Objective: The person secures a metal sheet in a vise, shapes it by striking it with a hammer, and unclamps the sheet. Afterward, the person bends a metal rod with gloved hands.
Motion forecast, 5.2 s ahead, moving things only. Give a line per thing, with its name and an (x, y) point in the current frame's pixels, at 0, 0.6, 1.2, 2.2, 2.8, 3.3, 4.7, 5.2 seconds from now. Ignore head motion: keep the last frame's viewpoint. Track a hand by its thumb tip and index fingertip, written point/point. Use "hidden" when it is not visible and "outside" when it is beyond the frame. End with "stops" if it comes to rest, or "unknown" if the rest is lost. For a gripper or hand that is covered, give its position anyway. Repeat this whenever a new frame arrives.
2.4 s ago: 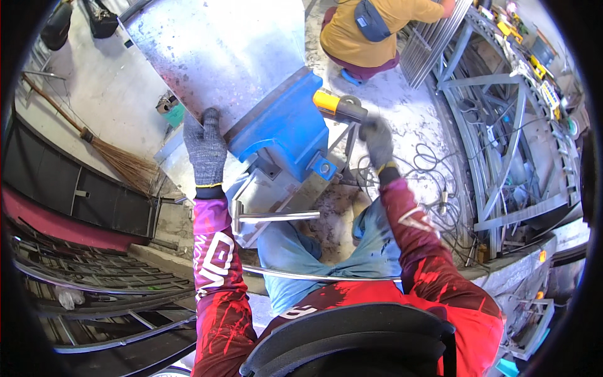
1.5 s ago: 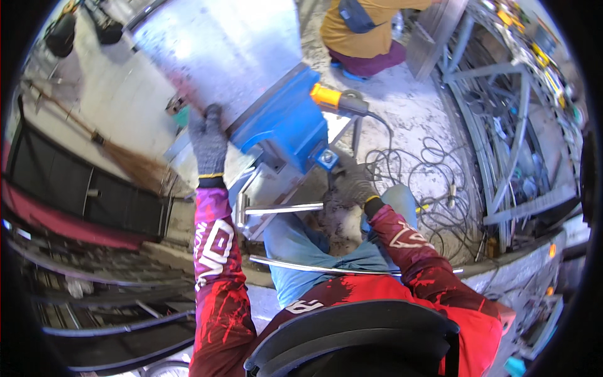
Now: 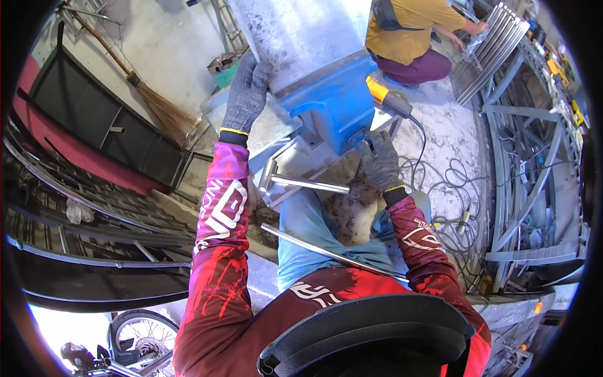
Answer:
large metal sheet with folded edges: (303, 33) (300, 32) (297, 26) (286, 18) (284, 9) (282, 14) (288, 18) (287, 19)
left hand: (269, 65)/(265, 63) (270, 67)/(264, 70) (267, 69)/(262, 74) (271, 71)/(262, 62) (272, 80)/(270, 83) (281, 81)/(278, 83) (278, 82)/(274, 86) (277, 83)/(273, 86)
right hand: (363, 144)/(369, 137) (363, 145)/(369, 136) (362, 146)/(368, 134) (309, 197)/(306, 180) (309, 194)/(308, 186) outside unknown

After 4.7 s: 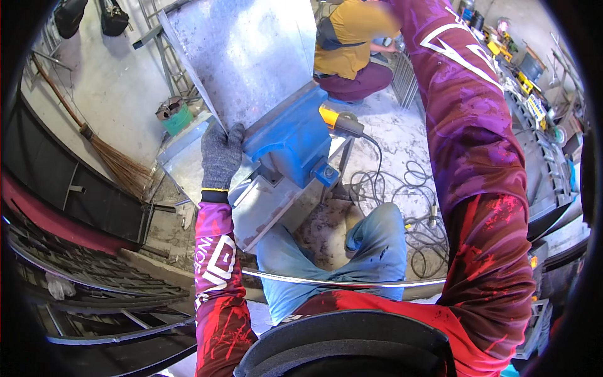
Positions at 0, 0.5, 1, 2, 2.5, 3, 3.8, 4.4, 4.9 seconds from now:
T-shaped steel hammer: hidden hidden hidden (396, 43) (270, 233) (253, 232) (254, 231) (252, 225) (261, 213)
large metal sheet with folded edges: (245, 57) (243, 57) (249, 54) (245, 56) (252, 64) (250, 70) (247, 72) (248, 69) (246, 67)

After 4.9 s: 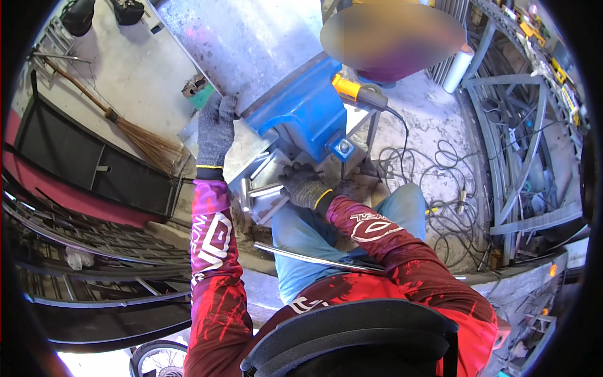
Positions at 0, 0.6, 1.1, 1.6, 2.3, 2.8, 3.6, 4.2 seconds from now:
T-shaped steel hammer: (275, 188) (276, 187) (277, 186) (282, 184) (282, 184) (282, 184) (285, 209) hidden
large metal sheet with folded edges: (245, 43) (251, 53) (250, 50) (246, 45) (263, 24) (237, 34) (242, 26) (241, 33)
left hand: (232, 96)/(231, 107) (233, 95)/(232, 105) (234, 94)/(234, 104) (231, 95)/(231, 102) (225, 97)/(226, 108) (219, 98)/(222, 108) (246, 105)/(244, 97) (251, 97)/(248, 95)
right hand: (285, 191)/(285, 183) (293, 188)/(290, 175) (294, 187)/(291, 175) (350, 161)/(359, 147) (327, 177)/(328, 172) (322, 190)/(323, 185) (302, 210)/(299, 199) outside

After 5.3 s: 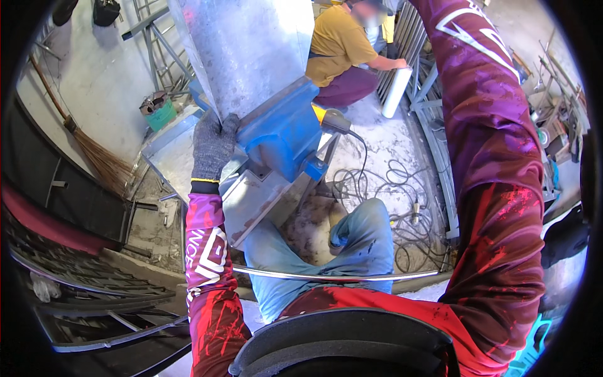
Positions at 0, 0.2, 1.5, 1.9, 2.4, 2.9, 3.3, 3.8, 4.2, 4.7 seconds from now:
T-shaped steel hammer: hidden hidden hidden (407, 137) (392, 194) (364, 202) (339, 207) (284, 230) (262, 188) (262, 187)
large metal sheet with folded edges: (247, 47) (257, 44) (243, 49) (257, 61) stops
left hand: (235, 115)/(231, 113) (239, 113)/(234, 111) (230, 118)/(225, 118) (222, 163)/(229, 159) (220, 145)/(221, 141) (217, 153)/(218, 149) (286, 194)/(273, 182) (261, 195)/(251, 188) (233, 154)/(230, 148) (232, 143)/(229, 142)
right hand: outside outside outside (399, 149)/(398, 149) (382, 205)/(383, 203) (359, 218)/(359, 213) (341, 230)/(340, 214) (291, 244)/(293, 247) (277, 205)/(278, 207) (276, 205)/(278, 207)

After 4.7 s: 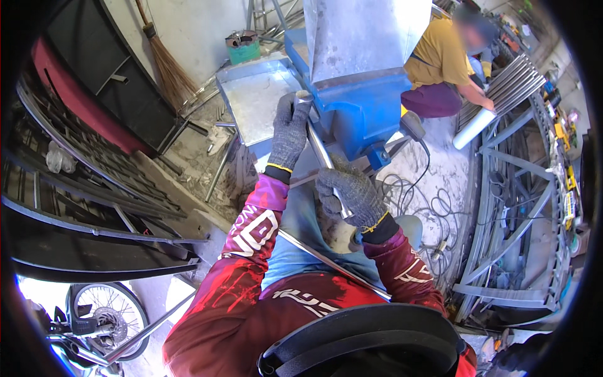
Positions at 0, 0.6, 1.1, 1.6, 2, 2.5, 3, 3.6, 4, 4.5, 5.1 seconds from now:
T-shaped steel hammer: (320, 150) (320, 145) (317, 147) (318, 145) (314, 152) (305, 180) (286, 217) (277, 155) (292, 161) (304, 157) (304, 157)
left hand: (307, 98)/(304, 96) (306, 94)/(305, 94) (305, 95)/(305, 95) (303, 96)/(305, 92) (298, 105)/(301, 102) (294, 141)/(287, 131) (257, 188)/(249, 185) (250, 155)/(235, 154) (265, 166)/(247, 154) (347, 190)/(340, 179) (355, 183)/(347, 181)
right hand: (326, 173)/(326, 175) (325, 170)/(326, 169) (318, 182)/(319, 180) (318, 187)/(312, 170) (314, 175)/(310, 175) (307, 214)/(307, 205) (326, 214)/(314, 210) (380, 174)/(380, 171) (374, 152)/(380, 151) (381, 142)/(387, 137) (389, 131)/(392, 131)

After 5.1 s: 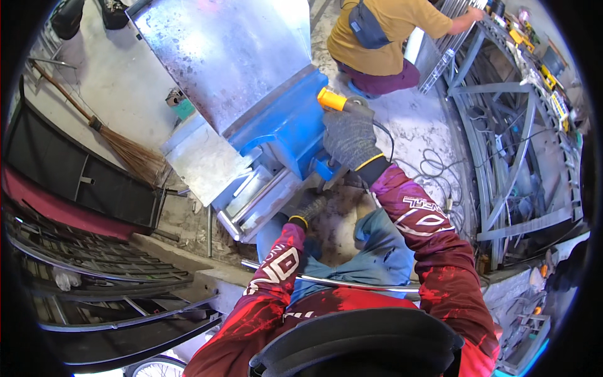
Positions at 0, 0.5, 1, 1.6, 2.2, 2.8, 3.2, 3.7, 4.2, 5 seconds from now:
steel vise handle bar: (322, 179) (325, 174) (324, 176) (318, 179) (322, 178) (322, 178) (322, 178) (322, 178) (314, 189) (309, 193)
left hand: (329, 193)/(323, 192) (323, 200)/(312, 203) (311, 208)/(301, 215) (301, 213)/(295, 217) (138, 45)/(121, 44) (218, 94)/(216, 97) (213, 95)/(212, 99) (256, 199)/(250, 191) (309, 216)/(303, 216) (296, 218)/(287, 224)
right hand: (333, 134)/(336, 132) (339, 123)/(341, 122) (341, 124)/(344, 126) (343, 120)/(344, 123) (331, 59)/(334, 53) (281, 11)/(291, 14) (276, 16)/(279, 14) (346, 101)/(354, 97) (334, 150)/(345, 149) (331, 155)/(340, 156)

